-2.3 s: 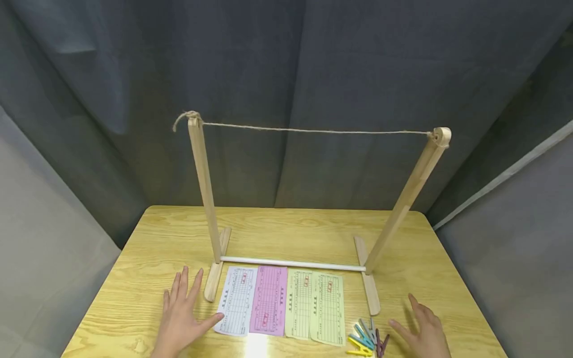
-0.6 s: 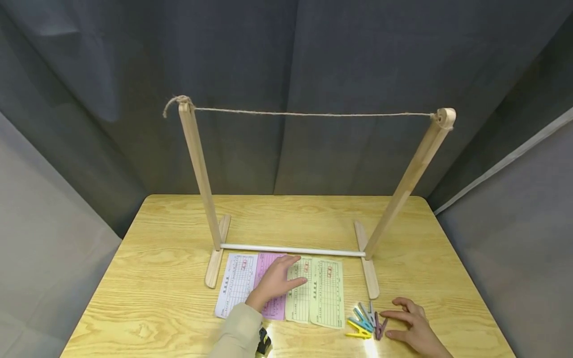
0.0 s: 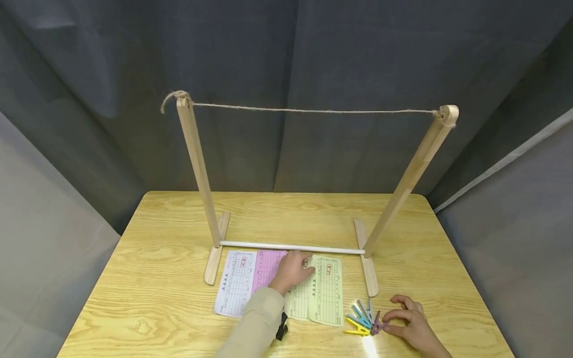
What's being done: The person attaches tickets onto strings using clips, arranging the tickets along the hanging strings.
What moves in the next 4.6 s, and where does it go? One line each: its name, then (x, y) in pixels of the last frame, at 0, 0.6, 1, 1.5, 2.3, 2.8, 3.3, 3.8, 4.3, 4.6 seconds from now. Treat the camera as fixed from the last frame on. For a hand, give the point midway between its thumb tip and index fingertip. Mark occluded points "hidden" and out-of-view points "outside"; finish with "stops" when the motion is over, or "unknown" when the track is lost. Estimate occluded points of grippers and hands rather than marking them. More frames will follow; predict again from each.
pale green paper ticket: (326, 290) (326, 290) (326, 290) (326, 290) (328, 291) (328, 286) (327, 281) (321, 266) (319, 263) (315, 255)
purple clothespin: (378, 324) (383, 321) (383, 321) (383, 320) (383, 319) (386, 317) (389, 311) (386, 303) (384, 292) (383, 281)
left hand: (321, 258) (323, 257) (324, 260) (323, 260) (326, 260) (326, 256) (327, 256) (323, 252) (316, 245) (310, 241)
right hand: (389, 320) (393, 315) (392, 314) (392, 313) (391, 312) (394, 310) (398, 303) (397, 294) (396, 286) (398, 276)

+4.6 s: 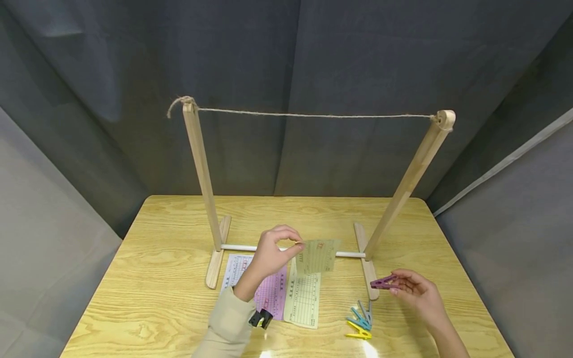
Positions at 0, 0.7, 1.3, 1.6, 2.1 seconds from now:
pale green paper ticket: (317, 257) (301, 245) (287, 231) (277, 232) (263, 221)
purple clothespin: (384, 283) (380, 262) (374, 244) (370, 238) (365, 223)
left hand: (311, 243) (290, 233) (271, 218) (264, 212) (252, 201)
right hand: (398, 278) (392, 256) (388, 240) (384, 233) (378, 218)

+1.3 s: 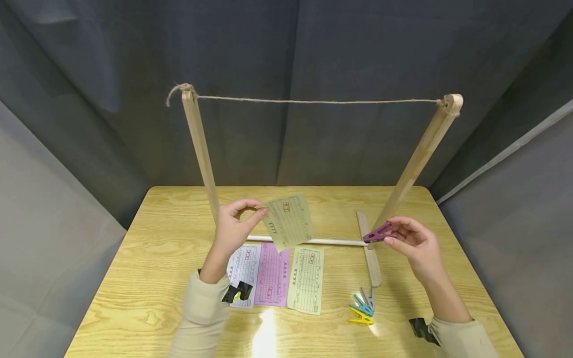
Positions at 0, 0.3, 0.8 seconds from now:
pale green paper ticket: (289, 221) (280, 222) (266, 211)
purple clothespin: (377, 234) (374, 227) (368, 212)
left hand: (273, 208) (267, 202) (254, 192)
right hand: (391, 229) (388, 223) (382, 207)

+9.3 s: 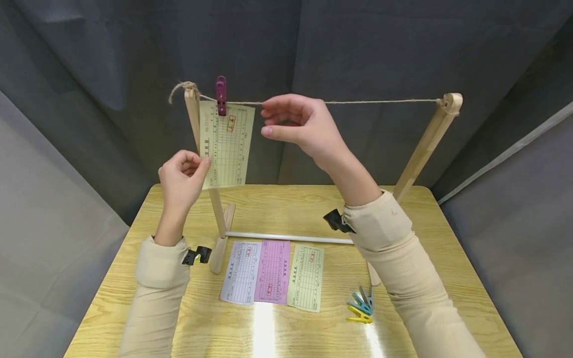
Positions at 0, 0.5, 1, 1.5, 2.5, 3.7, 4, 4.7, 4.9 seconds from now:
left hand: (216, 163) (210, 187) (223, 206) (240, 212) (268, 235) (294, 248) (294, 249) (302, 253) (304, 252)
right hand: (273, 122) (290, 152) (303, 178) (317, 199) (342, 233) (375, 266) (380, 272) (377, 289) (376, 290)

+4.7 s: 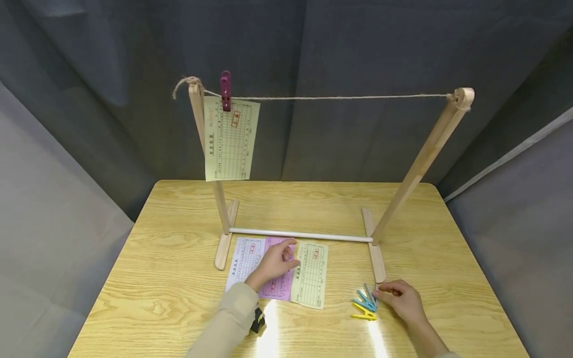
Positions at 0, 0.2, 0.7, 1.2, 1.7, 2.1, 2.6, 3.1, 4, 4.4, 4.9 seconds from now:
pale green paper ticket: (310, 274) (310, 274) (310, 274) (309, 275) (309, 274) (308, 275) (307, 275) (308, 271) (313, 264) (315, 250) (312, 244)
gray clothespin: (372, 294) (372, 294) (372, 291) (374, 290) (379, 288) (380, 285) (380, 279) (379, 270) (377, 254) (375, 246) (368, 239)
pink paper ticket: (278, 281) (278, 281) (278, 281) (282, 277) (281, 278) (281, 278) (279, 279) (280, 279) (278, 280) (277, 270) (277, 270)
left hand: (306, 250) (308, 249) (310, 246) (311, 248) (310, 248) (311, 251) (308, 254) (310, 250) (316, 246) (315, 240) (311, 232)
right hand: (381, 286) (380, 287) (378, 288) (378, 288) (385, 281) (385, 277) (387, 272) (387, 263) (383, 247) (382, 240) (374, 236)

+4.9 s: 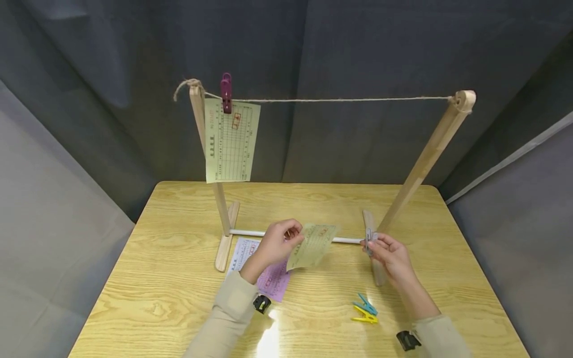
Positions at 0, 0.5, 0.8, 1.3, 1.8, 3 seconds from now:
pale green paper ticket: (312, 246) (306, 237) (303, 228) (298, 211) (291, 187) (284, 154)
gray clothespin: (369, 242) (368, 238) (367, 234) (368, 229) (367, 223) (365, 212)
left hand: (311, 234) (304, 226) (298, 217) (290, 202) (279, 183) (271, 142)
right hand: (375, 238) (370, 234) (371, 229) (372, 224) (373, 216) (371, 206)

